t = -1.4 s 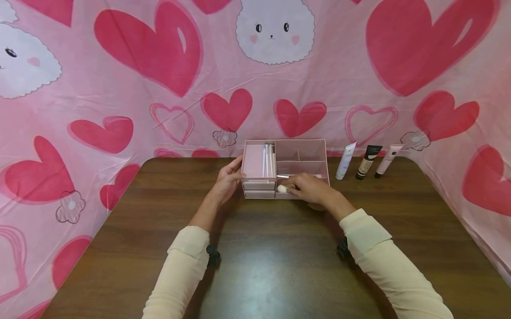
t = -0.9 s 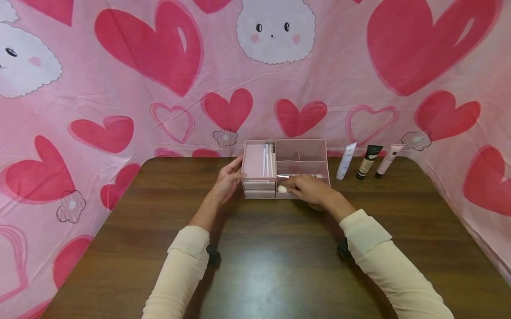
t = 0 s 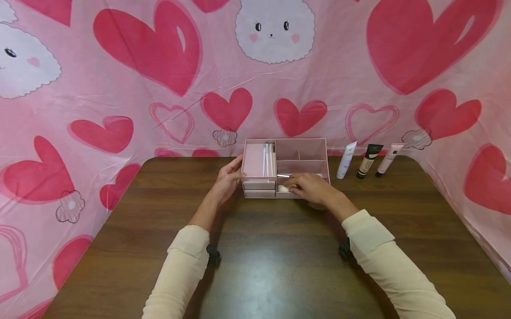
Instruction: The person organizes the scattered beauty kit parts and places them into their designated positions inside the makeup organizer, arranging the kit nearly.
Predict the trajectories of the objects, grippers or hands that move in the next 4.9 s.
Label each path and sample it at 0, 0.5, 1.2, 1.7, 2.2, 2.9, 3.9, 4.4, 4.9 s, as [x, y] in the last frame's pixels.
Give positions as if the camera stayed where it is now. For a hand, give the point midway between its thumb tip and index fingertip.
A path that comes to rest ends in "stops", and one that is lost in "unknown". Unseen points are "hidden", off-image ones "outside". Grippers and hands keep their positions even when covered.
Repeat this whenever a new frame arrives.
brown makeup sponge: [317, 206] [317, 206] [317, 206] [317, 206] [317, 205] [320, 205] [321, 204] [320, 199] [319, 189]
right hand: [286, 190] [291, 189] [307, 187] [319, 193] [316, 204] [322, 209] [325, 207] [325, 202] [323, 191]

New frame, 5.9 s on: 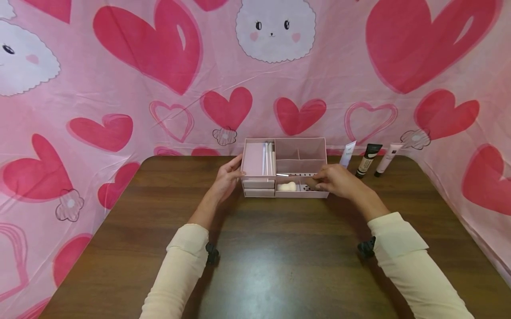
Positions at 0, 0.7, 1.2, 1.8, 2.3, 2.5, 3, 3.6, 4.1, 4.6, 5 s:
right hand: [316, 184] [313, 189] [311, 189] [309, 189] [318, 182] [328, 175] [371, 149] [404, 137] [396, 143] stops

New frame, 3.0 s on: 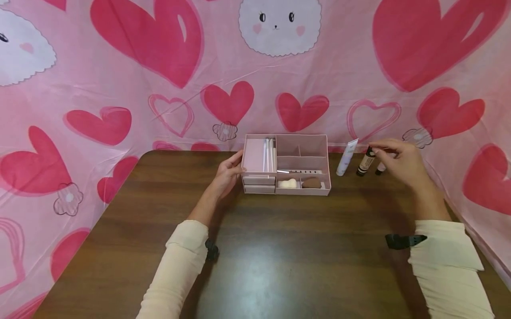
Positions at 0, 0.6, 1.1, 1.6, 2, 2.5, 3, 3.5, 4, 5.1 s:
pink tube with black cap: [384, 166] [384, 166] [387, 157] [387, 158] [387, 158] [388, 160] [390, 157] [389, 160] [375, 156] [343, 151]
right hand: [374, 147] [407, 135] [399, 141] [397, 142] [397, 142] [398, 142] [401, 139] [400, 138] [383, 135] [348, 129]

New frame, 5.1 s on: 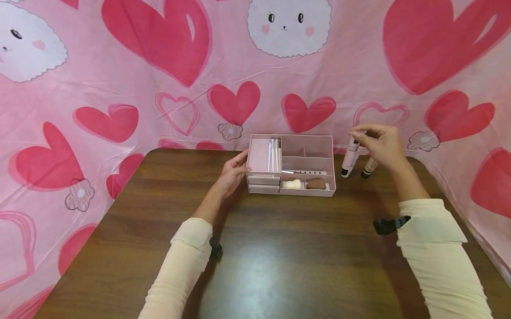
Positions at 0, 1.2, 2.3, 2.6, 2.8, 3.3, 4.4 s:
pink tube with black cap: [351, 153] [309, 135] [302, 146] stops
right hand: [354, 130] [313, 116] [301, 135] [301, 136] [302, 136] [305, 134] [328, 130]

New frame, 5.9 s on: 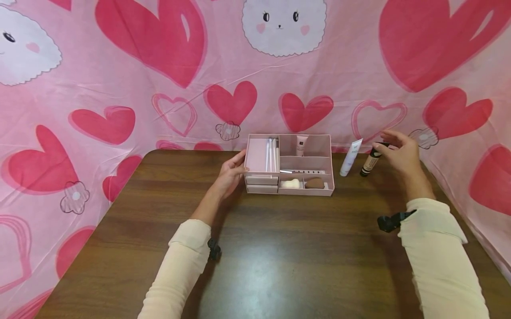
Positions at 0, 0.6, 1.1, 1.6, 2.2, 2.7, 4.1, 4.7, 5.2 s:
black and beige tube: [373, 159] [373, 158] [373, 158] [372, 158] [372, 158] [374, 155] [375, 150] [370, 147] [357, 145]
right hand: [380, 136] [379, 143] [378, 145] [378, 145] [381, 143] [381, 139] [384, 131] [379, 126] [366, 123]

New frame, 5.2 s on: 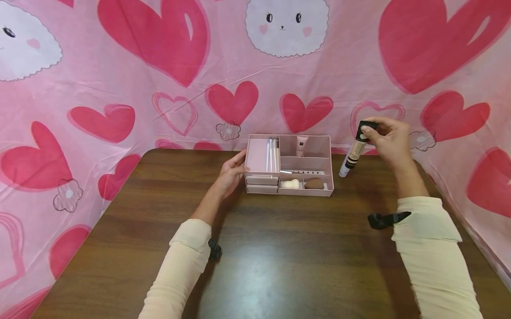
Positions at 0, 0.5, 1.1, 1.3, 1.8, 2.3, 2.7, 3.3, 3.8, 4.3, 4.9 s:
black and beige tube: [359, 144] [347, 143] [337, 142] [335, 142] [332, 138] [328, 137] [326, 138] [322, 140] [319, 145] stops
right hand: [366, 124] [352, 122] [341, 123] [340, 123] [337, 121] [334, 121] [330, 122] [323, 124] [320, 132] stops

